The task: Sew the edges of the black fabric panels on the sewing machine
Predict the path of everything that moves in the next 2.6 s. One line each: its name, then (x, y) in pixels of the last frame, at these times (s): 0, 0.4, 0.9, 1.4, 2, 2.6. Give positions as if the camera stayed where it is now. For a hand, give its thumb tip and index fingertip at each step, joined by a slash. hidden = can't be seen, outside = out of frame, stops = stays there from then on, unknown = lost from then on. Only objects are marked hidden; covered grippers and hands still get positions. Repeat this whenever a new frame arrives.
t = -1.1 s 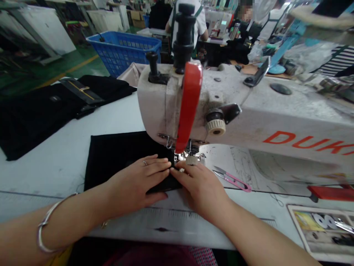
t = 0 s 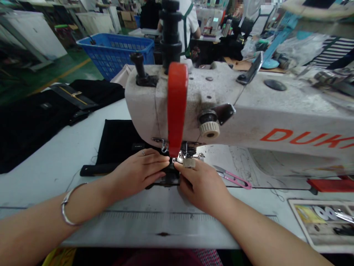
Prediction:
black fabric panel with zipper: (126, 146) (130, 135) (124, 149) (121, 140) stops
left hand: (165, 174)/(171, 165) (157, 163)/(162, 159) (166, 169)/(169, 168) (167, 158)/(169, 159) stops
right hand: (183, 177)/(174, 170) (185, 165)/(189, 170) (179, 172)/(173, 173) (180, 167)/(172, 165) (180, 169)/(174, 166) (181, 170)/(172, 164)

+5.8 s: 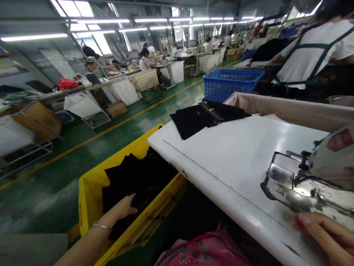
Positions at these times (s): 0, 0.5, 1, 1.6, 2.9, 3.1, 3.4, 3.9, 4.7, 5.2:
black fabric panel with zipper: (141, 188) (164, 195) (164, 195) (164, 195) (164, 195) (164, 195) (164, 195) (164, 195) hidden hidden
black fabric panel with zipper: (195, 118) (193, 115) (194, 123) (198, 134) (250, 183) (280, 210) (296, 227) (315, 242) (302, 248) (238, 211)
left hand: (141, 185)/(138, 181) (198, 132)/(198, 126) (208, 117)/(205, 111) (218, 148)/(219, 142) (271, 223)/(272, 183) (317, 265)/(310, 217) outside/(304, 251) (334, 246)/(332, 228) (315, 220)/(302, 203) (278, 197)/(269, 197)

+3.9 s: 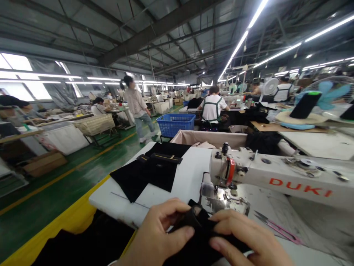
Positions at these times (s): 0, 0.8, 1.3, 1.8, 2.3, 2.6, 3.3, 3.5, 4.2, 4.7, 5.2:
black fabric panel with zipper: (196, 236) (195, 247) (168, 243) (184, 197) (180, 200) (179, 198) (180, 197) (183, 197) (185, 195) stops
left hand: (194, 233)/(196, 221) (192, 220)/(193, 211) (194, 212)/(192, 215) unknown
right hand: (216, 235)/(213, 237) (213, 231)/(220, 236) (205, 254)/(193, 246) (218, 205)/(217, 209) (218, 214)/(216, 217) (216, 213)/(214, 217) (217, 212)/(214, 215) (230, 219)/(221, 214) (226, 245)/(221, 235) (221, 241)/(221, 248) (224, 244)/(221, 250)

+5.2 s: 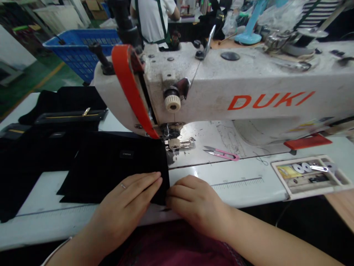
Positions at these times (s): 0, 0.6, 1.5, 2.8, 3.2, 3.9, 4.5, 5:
black fabric panel with zipper: (116, 166) (117, 168) (116, 157) (113, 128) (112, 126) (103, 132) (137, 204) (131, 205)
left hand: (145, 196)/(162, 182) (154, 209)/(169, 201) unknown
right hand: (170, 204)/(168, 208) (175, 214)/(170, 214) (174, 196)/(165, 194) (170, 164)/(163, 157) (170, 164)/(163, 158) (166, 163)/(162, 159) (168, 174)/(161, 170) (173, 178)/(161, 170)

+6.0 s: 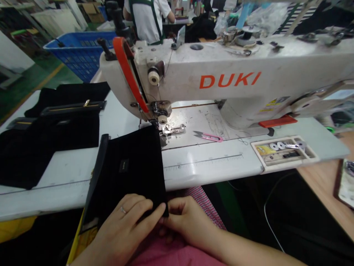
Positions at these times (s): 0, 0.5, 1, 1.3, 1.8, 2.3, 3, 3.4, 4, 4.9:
black fabric panel with zipper: (130, 174) (130, 169) (130, 170) (131, 170) (130, 168) (128, 167) (130, 148) (128, 134) (119, 121) (118, 119)
left hand: (146, 217)/(163, 208) (149, 216)/(161, 210) (151, 211)/(158, 214) (157, 215)/(163, 212) (153, 219)/(163, 215) (153, 196)/(166, 178) (149, 185)/(160, 183) (149, 162)/(158, 163) (147, 140)/(156, 142) (146, 136)/(156, 137)
right hand: (153, 220)/(159, 226) (155, 220)/(160, 228) (159, 229)/(166, 220) (161, 224)/(167, 220) (159, 224)/(166, 224) (167, 208)/(162, 212) (164, 182)/(162, 187) (163, 168)/(157, 168) (165, 146)/(159, 145) (165, 142)/(158, 137)

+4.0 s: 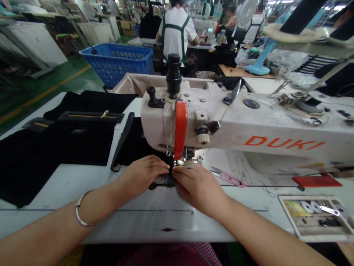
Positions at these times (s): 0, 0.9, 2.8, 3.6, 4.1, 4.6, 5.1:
black fabric panel with zipper: (136, 144) (134, 141) (127, 131) (123, 206) (124, 204) (125, 201) (127, 194)
left hand: (161, 170)/(169, 173) (160, 163)/(169, 166) (117, 145)/(133, 141) (162, 178)/(172, 168) (164, 172)/(171, 163) (163, 226)/(173, 203) (166, 221)/(174, 200)
right hand: (180, 182)/(173, 178) (179, 175)/(172, 167) (177, 175)/(171, 168) (173, 198)/(172, 200) (176, 194)/(171, 195) (181, 217)/(186, 236) (178, 211)/(170, 203)

